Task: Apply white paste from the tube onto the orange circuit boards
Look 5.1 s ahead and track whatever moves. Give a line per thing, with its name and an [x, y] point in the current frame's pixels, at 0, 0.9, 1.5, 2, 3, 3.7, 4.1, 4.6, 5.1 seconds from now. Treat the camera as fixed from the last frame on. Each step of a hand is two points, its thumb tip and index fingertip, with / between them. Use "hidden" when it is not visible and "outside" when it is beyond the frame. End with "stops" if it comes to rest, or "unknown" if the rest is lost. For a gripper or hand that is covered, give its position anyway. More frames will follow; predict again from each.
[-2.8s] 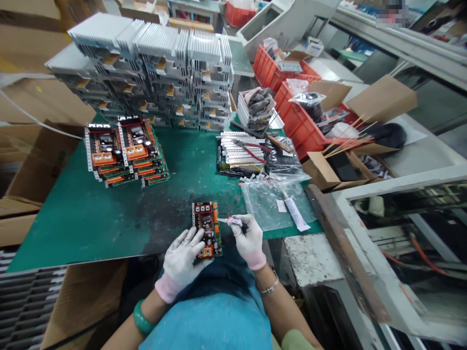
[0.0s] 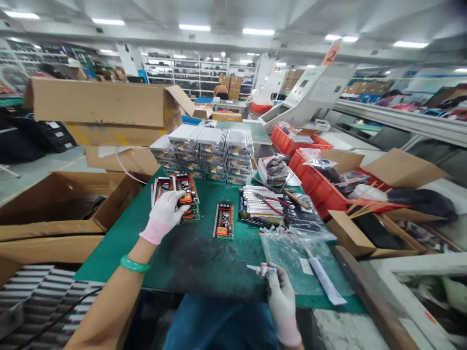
small white paste tube with nozzle: [264, 270] [244, 255] [239, 253] [249, 274] [236, 275] [242, 302] [249, 314] [227, 332] [245, 324]
orange circuit board: [185, 191] [231, 285] stops
left hand: [187, 203]/[185, 193] [235, 320]/[229, 284] [235, 314]/[230, 287] [235, 313]/[231, 286] [235, 313]/[231, 285] [236, 315]/[231, 285] [236, 314]/[232, 284] [234, 312]/[231, 284] [238, 317]/[231, 284]
right hand: [270, 269]/[267, 267] [243, 257]/[244, 254] [238, 254]/[237, 253] [248, 273]/[247, 272] [237, 284]/[232, 280] [239, 306]/[239, 303] [249, 318]/[247, 312] [227, 343]/[222, 345] [246, 335]/[243, 328]

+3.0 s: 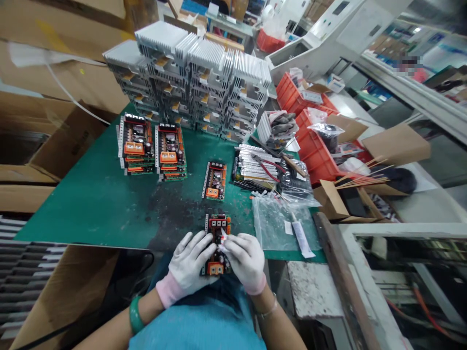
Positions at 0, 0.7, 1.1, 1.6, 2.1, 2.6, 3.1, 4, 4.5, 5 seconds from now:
small white paste tube with nozzle: [225, 240] [230, 265] [236, 275] [213, 291] [233, 286] [251, 222] [250, 225] [251, 228] [250, 231] [250, 239]
left hand: [219, 269]/[217, 246] [220, 270]/[217, 246] [221, 270]/[218, 245] [219, 268]/[217, 245] [222, 273]/[217, 246] [221, 271]/[216, 267] stops
right hand: [226, 248]/[222, 246] [228, 270]/[226, 264] [236, 278]/[235, 274] [214, 302]/[208, 303] [233, 294]/[232, 290] [251, 224]/[250, 219] [249, 225]/[250, 223] [250, 229]/[250, 227] [250, 232]/[249, 230] [250, 239]/[249, 237]

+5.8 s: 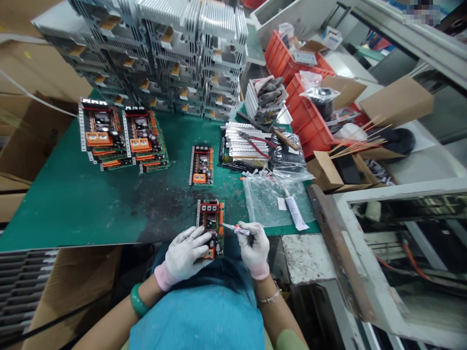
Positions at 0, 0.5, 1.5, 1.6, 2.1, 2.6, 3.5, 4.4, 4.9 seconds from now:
small white paste tube with nozzle: [240, 229] [239, 238] [247, 215] [244, 211] [242, 210] [241, 211] [249, 213] stops
orange circuit board: [210, 229] [210, 229] [199, 176] [197, 167] [198, 164] stops
orange circuit board: [140, 131] [140, 131] [140, 131] [140, 131] [140, 131] [134, 136] [205, 230] stops
left hand: [212, 255]/[209, 252] [213, 255]/[209, 252] [200, 206]/[206, 196] [198, 192]/[203, 178] [150, 163]/[136, 140] [143, 160]/[131, 137] [204, 257]/[202, 243] [205, 262]/[200, 245] [205, 261]/[202, 244]
right hand: [239, 231]/[239, 231] [239, 239]/[239, 236] [250, 217]/[250, 213] [245, 213]/[246, 208] [243, 213]/[247, 206] [244, 213]/[244, 208] [255, 213]/[254, 212] stops

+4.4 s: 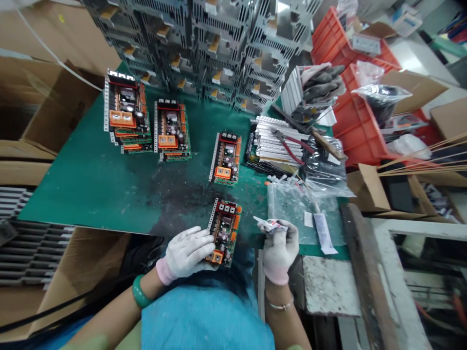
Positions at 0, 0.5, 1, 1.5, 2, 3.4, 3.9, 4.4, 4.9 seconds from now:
small white paste tube with nozzle: [270, 225] [269, 225] [269, 225] [281, 224] [292, 242] [278, 244] [275, 241] [272, 240] [271, 240]
orange circuit board: [223, 233] [223, 233] [224, 234] [226, 246] [239, 263] [230, 264] [228, 263] stops
left hand: [217, 268]/[213, 249] [217, 267]/[215, 248] [214, 260]/[215, 252] [211, 283]/[216, 261] [209, 277]/[212, 233] [204, 267]/[205, 233] [203, 269]/[204, 234] [201, 269]/[203, 233] [201, 263]/[202, 233]
right hand: [278, 226]/[278, 225] [276, 227]/[277, 224] [276, 227]/[276, 224] [292, 226]/[283, 224] [307, 242]/[286, 226] [289, 246]/[271, 234] [287, 243]/[270, 233] [283, 241]/[265, 232] [282, 240]/[264, 232]

